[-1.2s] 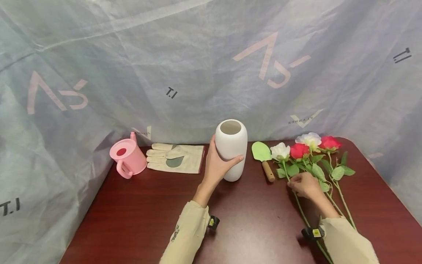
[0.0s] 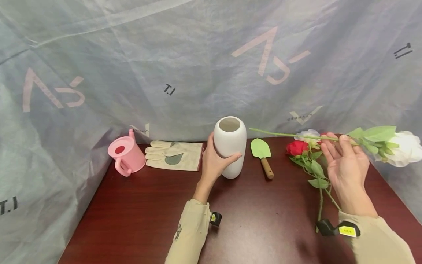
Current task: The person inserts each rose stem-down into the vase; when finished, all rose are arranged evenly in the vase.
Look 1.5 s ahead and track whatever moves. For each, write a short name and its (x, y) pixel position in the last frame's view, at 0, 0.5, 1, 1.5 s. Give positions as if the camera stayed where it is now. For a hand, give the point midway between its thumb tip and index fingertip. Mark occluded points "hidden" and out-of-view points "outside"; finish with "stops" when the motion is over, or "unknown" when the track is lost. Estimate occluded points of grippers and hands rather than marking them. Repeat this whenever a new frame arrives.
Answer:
cream-white rose: (346, 139) (332, 123) (321, 106) hidden
right hand: (342, 136) (334, 119) (309, 104) unknown

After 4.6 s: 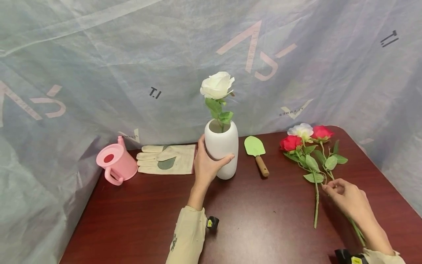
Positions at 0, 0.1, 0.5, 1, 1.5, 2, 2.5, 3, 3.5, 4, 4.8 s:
lavender-white rose: (314, 174) (314, 174) (314, 175) (317, 173) (323, 165) (314, 175) (311, 174) (319, 165) (336, 127) (316, 108) (281, 95)
right hand: (327, 187) (323, 188) (319, 186) (317, 179) (325, 175) (317, 181) (312, 177) (318, 169) (317, 128) (288, 109) (244, 113)

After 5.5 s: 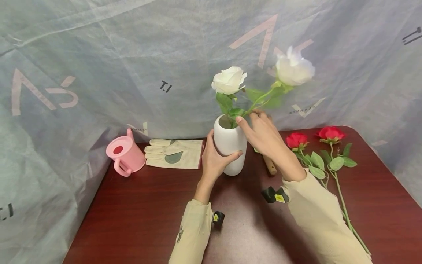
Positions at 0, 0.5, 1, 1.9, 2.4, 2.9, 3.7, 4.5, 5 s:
lavender-white rose: (260, 99) (244, 113) stops
red rose: hidden hidden hidden (337, 179) (352, 178) (361, 161) (366, 148) (353, 132) (346, 117)
right hand: (245, 117) (260, 162) (315, 185) (341, 190) (350, 186) (356, 171) (345, 153) (318, 133) (303, 118)

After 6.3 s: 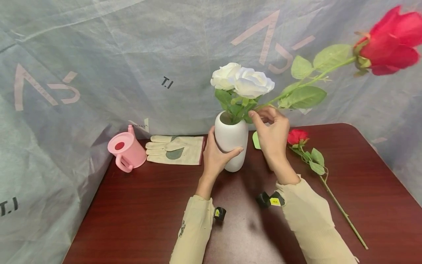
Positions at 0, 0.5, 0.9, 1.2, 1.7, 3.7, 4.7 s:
red rose: (313, 80) (281, 79) (279, 82) (274, 83) (251, 103) stops
red rose: (322, 178) (322, 178) (322, 178) (322, 178) (322, 178) (322, 179) (334, 147)
right hand: (253, 113) (244, 117) (251, 115) (255, 118) (284, 99) (328, 185) (321, 153)

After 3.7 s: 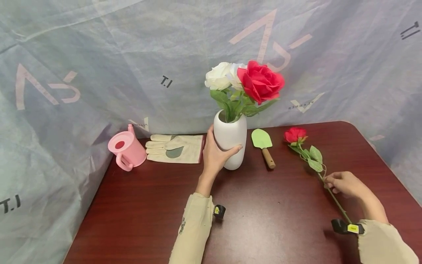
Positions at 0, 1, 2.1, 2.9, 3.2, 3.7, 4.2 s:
red rose: (320, 176) (331, 144) (332, 83) (287, 84) (269, 87) (245, 105) (243, 108)
right hand: (327, 182) (319, 151) (280, 99) (246, 109) (237, 112) (235, 120) (240, 119)

